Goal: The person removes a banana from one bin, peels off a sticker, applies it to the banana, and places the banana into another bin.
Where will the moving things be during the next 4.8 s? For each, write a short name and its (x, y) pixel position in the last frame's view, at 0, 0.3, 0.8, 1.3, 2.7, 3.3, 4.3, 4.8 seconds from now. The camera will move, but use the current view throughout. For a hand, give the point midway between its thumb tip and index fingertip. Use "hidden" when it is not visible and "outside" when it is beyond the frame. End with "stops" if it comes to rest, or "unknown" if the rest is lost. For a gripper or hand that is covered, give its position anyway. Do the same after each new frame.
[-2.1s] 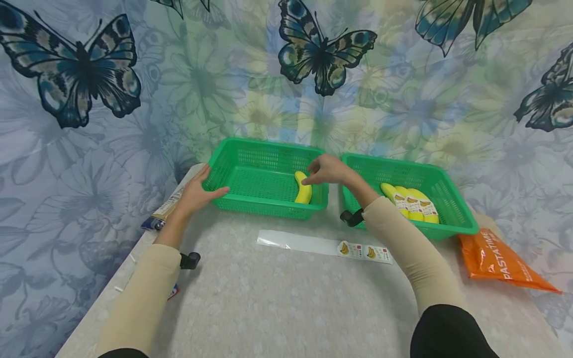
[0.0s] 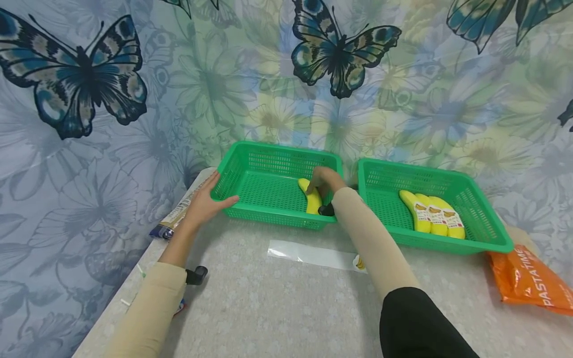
yellow banana: (313, 197) (312, 196) (312, 189) (321, 185) (365, 263) (368, 306) (369, 314) (368, 315)
right hand: (303, 188) (302, 185) (303, 179) (313, 174) (353, 240) (357, 284) (357, 294) (357, 293)

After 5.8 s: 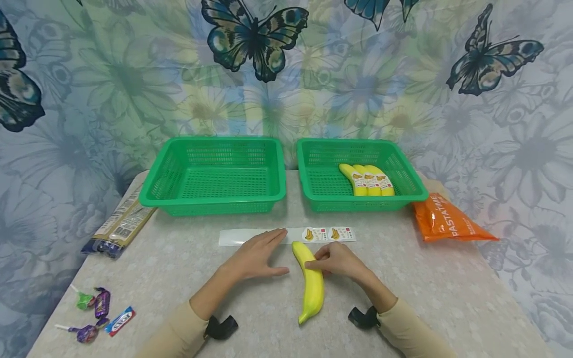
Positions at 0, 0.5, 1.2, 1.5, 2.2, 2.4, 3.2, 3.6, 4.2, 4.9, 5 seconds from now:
white banana label sticker: (314, 235) (314, 235) (314, 235) (314, 235) (306, 231) (306, 232) (311, 232) (320, 224) (322, 245) (313, 274) (312, 275)
left hand: (280, 249) (276, 252) (275, 251) (274, 252) (274, 252) (274, 252) (274, 252) (274, 251) (276, 248) (298, 265) (298, 265)
right hand: (302, 264) (303, 263) (305, 259) (308, 248) (298, 230) (299, 231) (304, 226) (314, 216) (319, 235) (306, 263) (306, 264)

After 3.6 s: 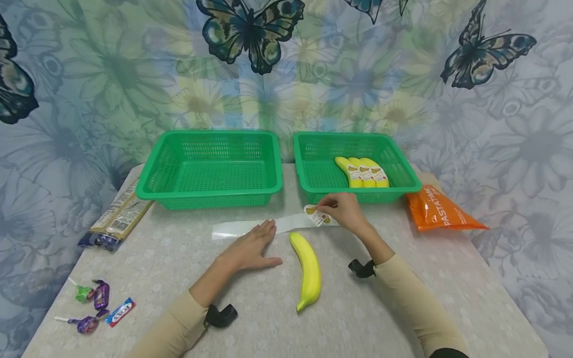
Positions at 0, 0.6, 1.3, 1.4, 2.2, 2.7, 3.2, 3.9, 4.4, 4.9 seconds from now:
white banana label sticker: (316, 215) (318, 234) (309, 263) (309, 264) stops
left hand: (271, 243) (273, 240) (295, 256) (295, 256) (295, 252) (295, 252) (295, 253) (295, 252) (295, 247) (295, 245)
right hand: (310, 208) (315, 227) (303, 254) (303, 255) (304, 258) stops

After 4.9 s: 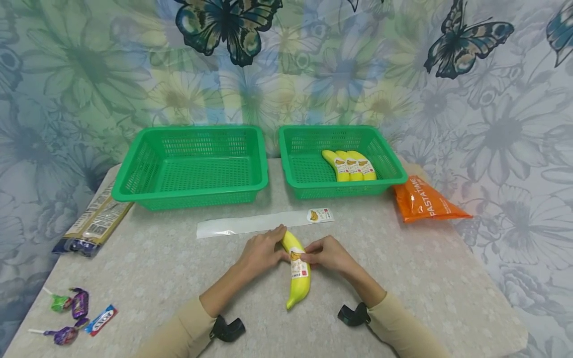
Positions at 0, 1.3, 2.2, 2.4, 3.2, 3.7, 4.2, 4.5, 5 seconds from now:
yellow banana: (300, 268) (303, 268) (302, 268) (302, 267) (320, 256) (334, 221) (333, 164) (327, 149) (322, 149)
white banana label sticker: (299, 264) (301, 264) (301, 264) (301, 263) (318, 253) (332, 218) (332, 161) (326, 147) (321, 148)
left hand: (282, 242) (288, 191) (296, 166) stops
right hand: (294, 256) (295, 259) (294, 261) (293, 261) (310, 249) (320, 213) (322, 157) (317, 145) (313, 146)

